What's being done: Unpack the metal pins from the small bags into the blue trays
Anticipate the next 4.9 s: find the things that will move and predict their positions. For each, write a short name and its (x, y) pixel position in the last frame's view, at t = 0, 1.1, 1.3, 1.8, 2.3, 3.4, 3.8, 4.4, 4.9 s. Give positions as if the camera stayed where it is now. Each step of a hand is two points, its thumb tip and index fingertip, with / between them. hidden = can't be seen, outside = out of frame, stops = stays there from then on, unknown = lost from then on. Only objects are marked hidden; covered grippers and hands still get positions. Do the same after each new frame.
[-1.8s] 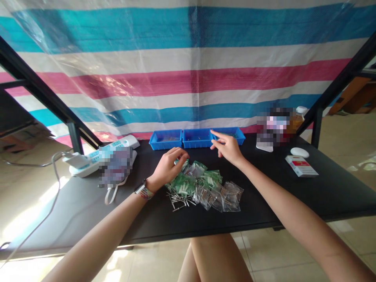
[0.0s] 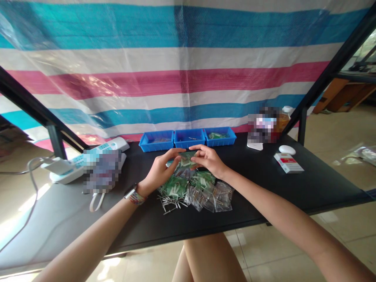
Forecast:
small green bag of pins: (186, 160) (215, 135) stops
thin metal pin: hidden hidden hidden hidden hidden (198, 154) (189, 161) stops
left hand: (181, 159)/(185, 151) (181, 158)/(182, 157) (180, 159)/(182, 159) (185, 169)/(189, 168) (184, 169)/(189, 169) (183, 163)/(187, 163) (184, 163)/(185, 163) (183, 162)/(182, 163) (182, 160)/(181, 164)
right hand: (190, 159)/(190, 150) (208, 141)/(208, 139) (204, 149)/(203, 149) (200, 159)/(194, 159) (205, 145)/(208, 132) (203, 156)/(201, 156) (190, 163)/(191, 159) (190, 159)/(193, 160) (190, 162)/(195, 158)

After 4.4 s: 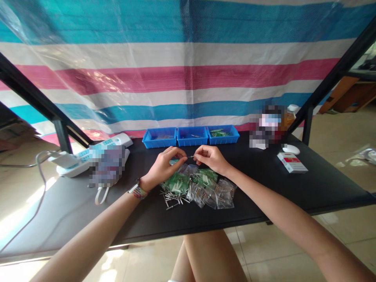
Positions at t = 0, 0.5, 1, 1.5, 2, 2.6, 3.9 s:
small green bag of pins: (206, 175) (206, 175) (206, 175) (206, 175) (206, 175) (206, 175) (199, 159)
small clear bag of pins: (190, 169) (190, 169) (190, 169) (190, 169) (190, 160) (183, 149) (163, 137)
thin metal pin: (190, 157) (190, 156) (190, 135) hidden hidden hidden hidden
left hand: (186, 159)/(185, 160) (185, 157)/(183, 161) (182, 155)/(182, 160) (187, 167)/(189, 165) (185, 162)/(190, 151) (179, 150)/(180, 144) (184, 158)/(188, 144)
right hand: (193, 156)/(196, 157) (193, 159)/(198, 156) (201, 144)/(200, 138) (195, 169)/(192, 166) (194, 157)/(194, 160) (197, 152)/(194, 152) (198, 156)/(200, 151)

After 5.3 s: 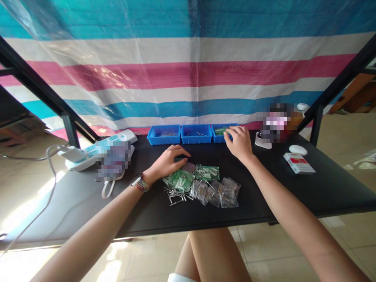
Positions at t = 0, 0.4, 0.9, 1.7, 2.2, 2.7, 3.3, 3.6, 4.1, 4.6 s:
small green bag of pins: (206, 172) (205, 173) (205, 164) (197, 155) (193, 153) (225, 131) stops
small green bag of pins: hidden hidden hidden (210, 170) (210, 170) (210, 170) (210, 170) (212, 169) (201, 164) (195, 152)
left hand: (187, 160)/(191, 159) (187, 164)/(191, 164) (192, 163)/(197, 150) (188, 156)/(195, 149) (192, 156)/(188, 159) (189, 154)/(190, 156) (191, 166)/(198, 164) (191, 165)/(196, 164) (193, 165)/(197, 155) (189, 154)/(190, 145)
right hand: (225, 134)/(224, 132) (200, 169)/(204, 167) (199, 162)/(200, 153) (198, 154)/(197, 144) (196, 157)/(195, 153) (232, 128)/(229, 123) (210, 155)/(212, 154) (208, 171)/(206, 163) (199, 159)/(196, 151) (197, 157)/(196, 149)

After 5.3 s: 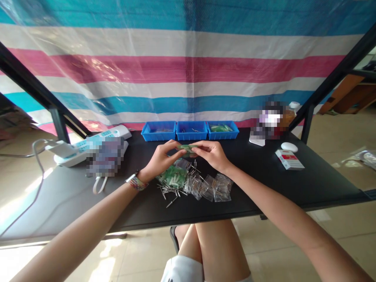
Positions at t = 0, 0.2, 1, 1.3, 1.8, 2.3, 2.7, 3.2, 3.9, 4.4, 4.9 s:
small green bag of pins: (186, 148) (204, 128) (220, 128) stops
small clear bag of pins: (183, 163) (183, 163) (183, 163) (183, 163) (183, 163) (183, 163) (183, 163) (185, 164) (186, 144) (167, 133) (164, 131)
thin metal pin: (172, 202) (172, 202) (168, 208) (177, 179) (188, 147) (186, 151) (191, 134) hidden hidden hidden hidden
left hand: (185, 152)/(183, 154) (179, 147)/(183, 150) (177, 144)/(180, 148) (179, 145)/(181, 149) (185, 153)/(184, 154) (183, 148)/(179, 154) (182, 149)/(182, 154) (185, 161)/(183, 159) (180, 151)/(185, 140) (167, 135)/(168, 137) (161, 133)/(154, 119)
right hand: (192, 151)/(189, 149) (212, 129)/(208, 124) (171, 207)/(173, 209) (170, 202)/(170, 205) (191, 148)/(194, 148) (188, 154)/(192, 150) (195, 135)/(197, 137) (200, 139)/(196, 139) (190, 146)/(189, 139) (198, 158)/(192, 159) (200, 162)/(199, 163)

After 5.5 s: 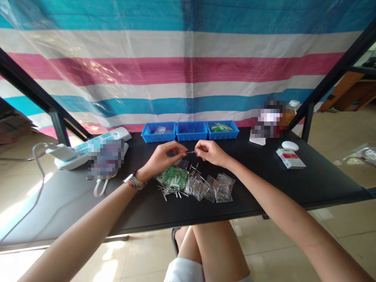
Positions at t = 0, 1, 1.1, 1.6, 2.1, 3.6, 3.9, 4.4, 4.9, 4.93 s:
thin metal pin: hidden (196, 167) (196, 167) (198, 165) (188, 154) hidden hidden hidden hidden hidden
thin metal pin: hidden hidden hidden hidden hidden (189, 166) (191, 163) (187, 151) stops
left hand: (186, 155)/(186, 153) (183, 149)/(182, 154) (183, 150)/(182, 155) (184, 152)/(183, 156) (186, 155)/(184, 155) (183, 150)/(181, 159) (183, 151)/(181, 159) (186, 155)/(185, 154) stops
right hand: (194, 153)/(197, 153) (202, 138)/(200, 137) (202, 148)/(199, 148) (202, 163)/(201, 162) (191, 154)/(192, 151) (193, 169)/(192, 165) (199, 164)/(194, 164) (189, 152)/(191, 151) stops

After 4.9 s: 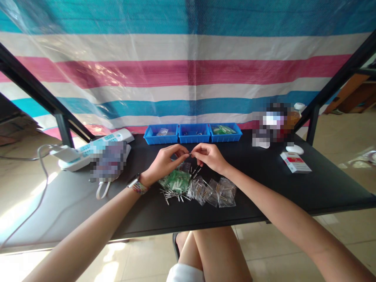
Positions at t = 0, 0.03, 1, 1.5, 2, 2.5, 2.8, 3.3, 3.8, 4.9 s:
thin metal pin: hidden hidden (195, 171) (194, 172) (190, 156) (189, 152) (190, 150) (190, 151) (190, 149) hidden
thin metal pin: hidden hidden (199, 172) (199, 172) (199, 172) (199, 172) (199, 172) (199, 172) (199, 172) (192, 155)
left hand: (189, 156)/(188, 156) (189, 156)/(188, 155) (182, 149)/(183, 155) (183, 150)/(184, 157) (186, 154)/(186, 159) (186, 155)/(185, 156) (187, 153)/(184, 159) (186, 154)/(185, 154) (186, 152)/(184, 155) (188, 157)/(189, 155)
right hand: (190, 155)/(193, 155) (190, 154)/(193, 155) (201, 140)/(199, 137) (199, 173)/(195, 174) (193, 159)/(193, 157) (193, 151)/(194, 151) (193, 152)/(196, 150) (194, 149)/(197, 149) (195, 148)/(198, 147) (198, 160)/(199, 158)

